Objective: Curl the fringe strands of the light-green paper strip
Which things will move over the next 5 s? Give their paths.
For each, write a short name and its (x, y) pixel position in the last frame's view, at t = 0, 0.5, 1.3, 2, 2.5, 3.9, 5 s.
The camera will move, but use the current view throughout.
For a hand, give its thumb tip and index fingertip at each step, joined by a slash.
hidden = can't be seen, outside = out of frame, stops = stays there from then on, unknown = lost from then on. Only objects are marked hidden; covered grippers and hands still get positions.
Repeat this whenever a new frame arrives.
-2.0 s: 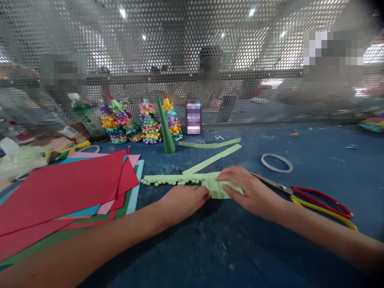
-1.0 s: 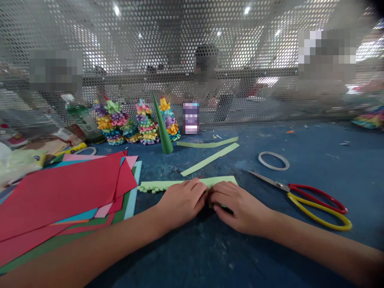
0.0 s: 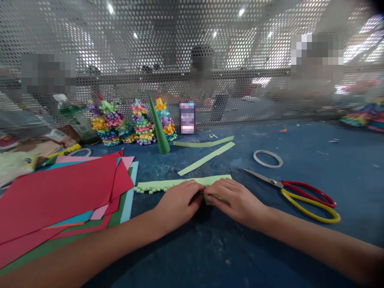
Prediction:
left hand: (201, 196)/(207, 195) (201, 203)/(215, 181) (212, 212)/(204, 193) (204, 193)/(198, 194) (201, 193)/(199, 192) (207, 196)/(203, 197) (207, 197)/(200, 197)
right hand: (211, 199)/(205, 197) (213, 204)/(206, 204) (219, 192)/(210, 191) (211, 195)/(206, 196) (209, 192)/(210, 197) (212, 195)/(213, 201) (212, 199)/(214, 203)

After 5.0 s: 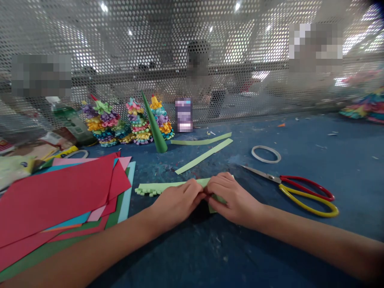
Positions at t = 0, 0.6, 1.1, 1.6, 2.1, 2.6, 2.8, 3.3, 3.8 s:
light-green fringed paper strip: (194, 186) (194, 188) (194, 189) (194, 189) (195, 189) (194, 192) (194, 194) (195, 196) (196, 198)

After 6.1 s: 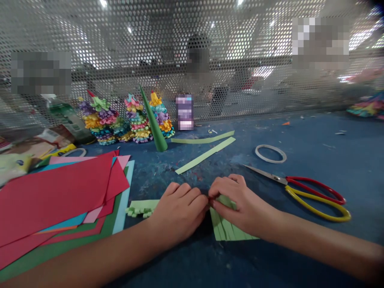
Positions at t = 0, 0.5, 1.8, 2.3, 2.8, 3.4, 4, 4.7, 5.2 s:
light-green fringed paper strip: (199, 209) (202, 211) (202, 207) (204, 207) (208, 208) (207, 211) (206, 197) (192, 176) (186, 178)
left hand: (205, 206)/(202, 206) (207, 208)/(202, 206) (203, 206)/(202, 206) (207, 207)/(203, 201) (205, 208)/(206, 204) (203, 207)/(205, 204) (204, 205)/(208, 192) (162, 168)/(158, 176) (199, 198)/(196, 195)
right hand: (216, 201)/(215, 205) (215, 202)/(214, 207) (217, 201)/(217, 205) (220, 203)/(218, 206) (217, 205)/(215, 208) (218, 207)/(218, 209) (219, 196)/(208, 185) (228, 173)/(217, 165) (224, 181)/(213, 177)

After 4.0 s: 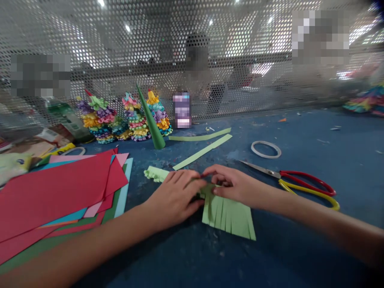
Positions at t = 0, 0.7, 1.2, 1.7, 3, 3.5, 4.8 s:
light-green fringed paper strip: (201, 191) (189, 171) (183, 173) (182, 174) (181, 176) (181, 175) (179, 179)
left hand: (199, 198)/(203, 186) (159, 165)/(156, 172) (195, 192)/(193, 189) (192, 185)/(191, 187) (193, 184)/(189, 185) (189, 182)/(186, 185) (188, 184)/(186, 186)
right hand: (214, 190)/(203, 179) (224, 168)/(213, 160) (219, 175)/(209, 172) (218, 174)/(209, 176) (198, 183)/(199, 186) (195, 182)/(193, 185) (199, 183)/(195, 182)

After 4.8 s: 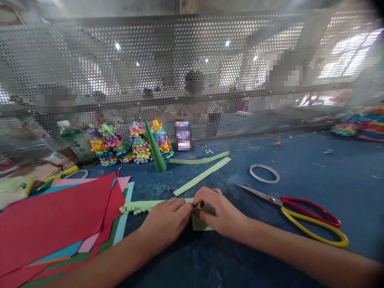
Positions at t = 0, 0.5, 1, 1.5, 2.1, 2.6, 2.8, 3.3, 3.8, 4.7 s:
light-green fringed paper strip: (181, 207) (182, 207) (183, 210) (183, 210) (183, 212) (185, 214) (185, 214) (188, 214) stops

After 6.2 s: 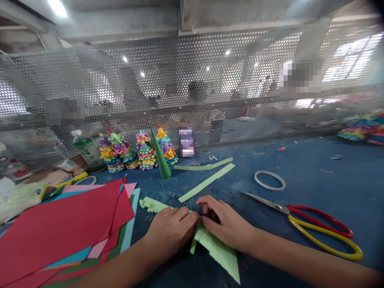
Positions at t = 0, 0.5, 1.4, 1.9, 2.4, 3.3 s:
light-green fringed paper strip: (192, 223) (189, 220) (196, 215) (195, 221) stops
left hand: (194, 221)/(194, 220) (190, 219)/(190, 217) (195, 224)/(201, 220) (198, 225)/(194, 226) (199, 227)/(195, 225) (196, 227)/(198, 227)
right hand: (206, 219)/(197, 209) (210, 203)/(203, 197) (213, 213)/(199, 194) (202, 227)/(199, 229) (204, 221)/(205, 226) (206, 225)/(207, 225)

